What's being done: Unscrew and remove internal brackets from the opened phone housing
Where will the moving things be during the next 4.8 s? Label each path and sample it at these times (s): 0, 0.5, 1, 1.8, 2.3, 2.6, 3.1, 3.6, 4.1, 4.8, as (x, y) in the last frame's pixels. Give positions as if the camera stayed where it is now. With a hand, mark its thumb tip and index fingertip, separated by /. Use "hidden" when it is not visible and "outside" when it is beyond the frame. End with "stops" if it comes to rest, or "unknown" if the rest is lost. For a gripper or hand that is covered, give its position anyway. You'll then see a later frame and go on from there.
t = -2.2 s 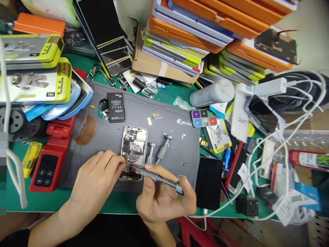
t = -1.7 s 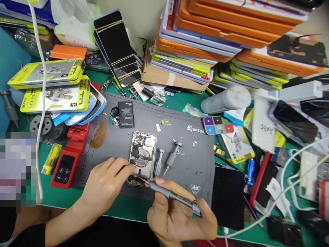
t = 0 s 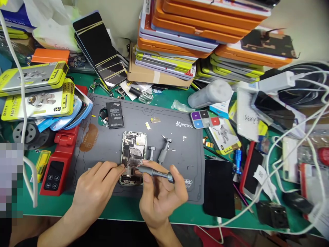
gray round-grip precision screwdriver: (154, 173) (151, 172) (159, 175) (161, 179) (141, 186) (136, 186) (137, 190) (149, 189) (146, 187) (134, 190)
left hand: (120, 170)/(124, 168) (123, 169)/(124, 168) (113, 162)/(114, 161) (104, 162)/(110, 155) (102, 162)/(106, 157) (105, 164)/(108, 160) (112, 181)/(117, 177) (116, 179)/(120, 177) stops
right hand: (146, 175)/(173, 171) (143, 175)/(167, 167) (149, 177)/(178, 171) (150, 180)/(181, 179) (138, 184)/(153, 188) (131, 184)/(138, 192) (137, 196)/(146, 198) (142, 185)/(162, 190) (139, 183)/(154, 187) (137, 193)/(140, 197)

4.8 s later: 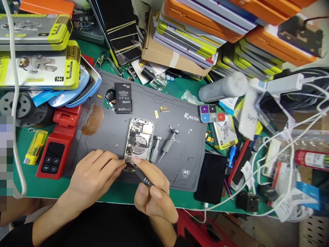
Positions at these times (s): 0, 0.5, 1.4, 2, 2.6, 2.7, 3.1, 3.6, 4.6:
gray round-grip precision screwdriver: (143, 177) (147, 177) (168, 184) (159, 186) (157, 187) (155, 186) (159, 189) (164, 194) (157, 175)
left hand: (120, 164)/(123, 163) (120, 165)/(123, 163) (123, 165)/(126, 163) (82, 158)/(87, 154) (68, 148)/(83, 144) (71, 147)/(83, 144) (77, 148)/(81, 149) (76, 147)/(80, 144) (115, 158)/(122, 155)
right hand: (144, 180)/(152, 184) (147, 182)/(160, 185) (161, 178)/(194, 188) (148, 174)/(176, 187) (145, 179)/(152, 185) (145, 177)/(163, 183) unknown

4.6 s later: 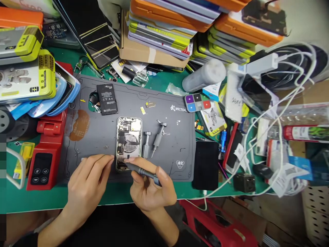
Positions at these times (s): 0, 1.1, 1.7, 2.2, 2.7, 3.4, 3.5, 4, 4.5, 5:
gray round-grip precision screwdriver: (143, 172) (133, 166) (138, 167) (134, 169) (136, 166) (155, 142) (155, 142) (160, 145) stops
gray flat-sided precision screwdriver: (146, 145) (146, 145) (146, 145) (146, 145) (146, 145) (146, 145) (146, 145) (151, 173) (135, 171) (131, 175)
left hand: (107, 162)/(112, 158) (108, 161)/(112, 159) (108, 162)/(111, 159) (108, 161)/(112, 158) (109, 161)/(112, 159) (106, 161)/(106, 171) stops
right hand: (135, 172)/(159, 172) (129, 165)/(141, 162) (129, 163)/(142, 161) (131, 171)/(136, 169) (138, 171)/(163, 167) (150, 140)/(151, 138) (144, 138)/(148, 138) (147, 175)/(172, 170) (132, 177)/(141, 170) (133, 186)/(122, 188)

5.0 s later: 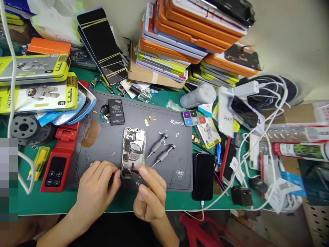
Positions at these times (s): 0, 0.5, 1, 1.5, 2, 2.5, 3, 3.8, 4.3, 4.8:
gray flat-sided precision screwdriver: (138, 180) (140, 180) (169, 186) (135, 172) (133, 169) (131, 182) (136, 188) (138, 177) (134, 176) (133, 177)
left hand: (116, 170)/(116, 177) (119, 170)/(120, 173) (120, 172)/(125, 170) (119, 170)/(123, 170) (120, 170)/(123, 170) (116, 170)/(123, 167) (117, 171)/(123, 171) (85, 157)/(89, 152) (86, 157)/(90, 152) (89, 151)/(96, 148)
right hand: (141, 190)/(132, 192) (142, 188)/(154, 184) (162, 184)/(190, 179) (134, 166)/(128, 164) (133, 164)/(127, 166) (134, 177)/(127, 167) (128, 181)/(125, 173) (133, 173)/(131, 170) (128, 173)/(125, 163) (129, 168)/(125, 168)

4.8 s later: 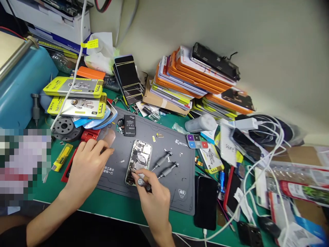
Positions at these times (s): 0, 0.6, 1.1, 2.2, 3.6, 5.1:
gray round-grip precision screwdriver: (168, 170) (168, 170) (168, 170) (168, 170) (182, 177) (150, 188)
gray flat-sided precision screwdriver: (141, 181) (128, 176) (191, 189) (188, 179) (173, 173) (173, 173)
left hand: (106, 151)/(112, 150) (106, 150)/(115, 147) (103, 148)/(116, 143) (136, 178)/(136, 167) (135, 179)/(136, 170) (132, 179)/(129, 181)
right hand: (138, 172)/(135, 172) (128, 167)/(122, 163) (181, 188)/(207, 176) (181, 177)/(195, 170) (182, 179)/(190, 173) (149, 193)/(160, 189)

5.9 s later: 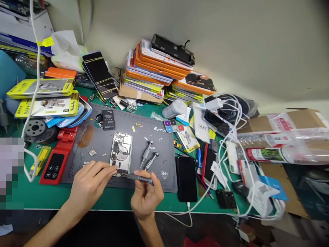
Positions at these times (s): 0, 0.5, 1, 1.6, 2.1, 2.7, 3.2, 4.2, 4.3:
gray round-grip precision screwdriver: (141, 178) (137, 177) (131, 181) (152, 180) (136, 178) (146, 176) (147, 178) (149, 178) (152, 179)
left hand: (111, 170)/(116, 168) (106, 168)/(106, 177) (111, 170)/(114, 170) (122, 171)/(124, 171) (120, 171)/(125, 168) (119, 173)/(125, 168) (119, 171)/(127, 168) (121, 173)/(126, 169) (122, 174)/(126, 170)
right hand: (139, 182)/(151, 176) (136, 181)/(145, 176) (134, 187)/(135, 184) (143, 179)/(163, 178) (135, 175)/(141, 173) (139, 176)/(158, 173) (142, 178)/(157, 174) (142, 178)/(160, 174) (144, 179)/(164, 175)

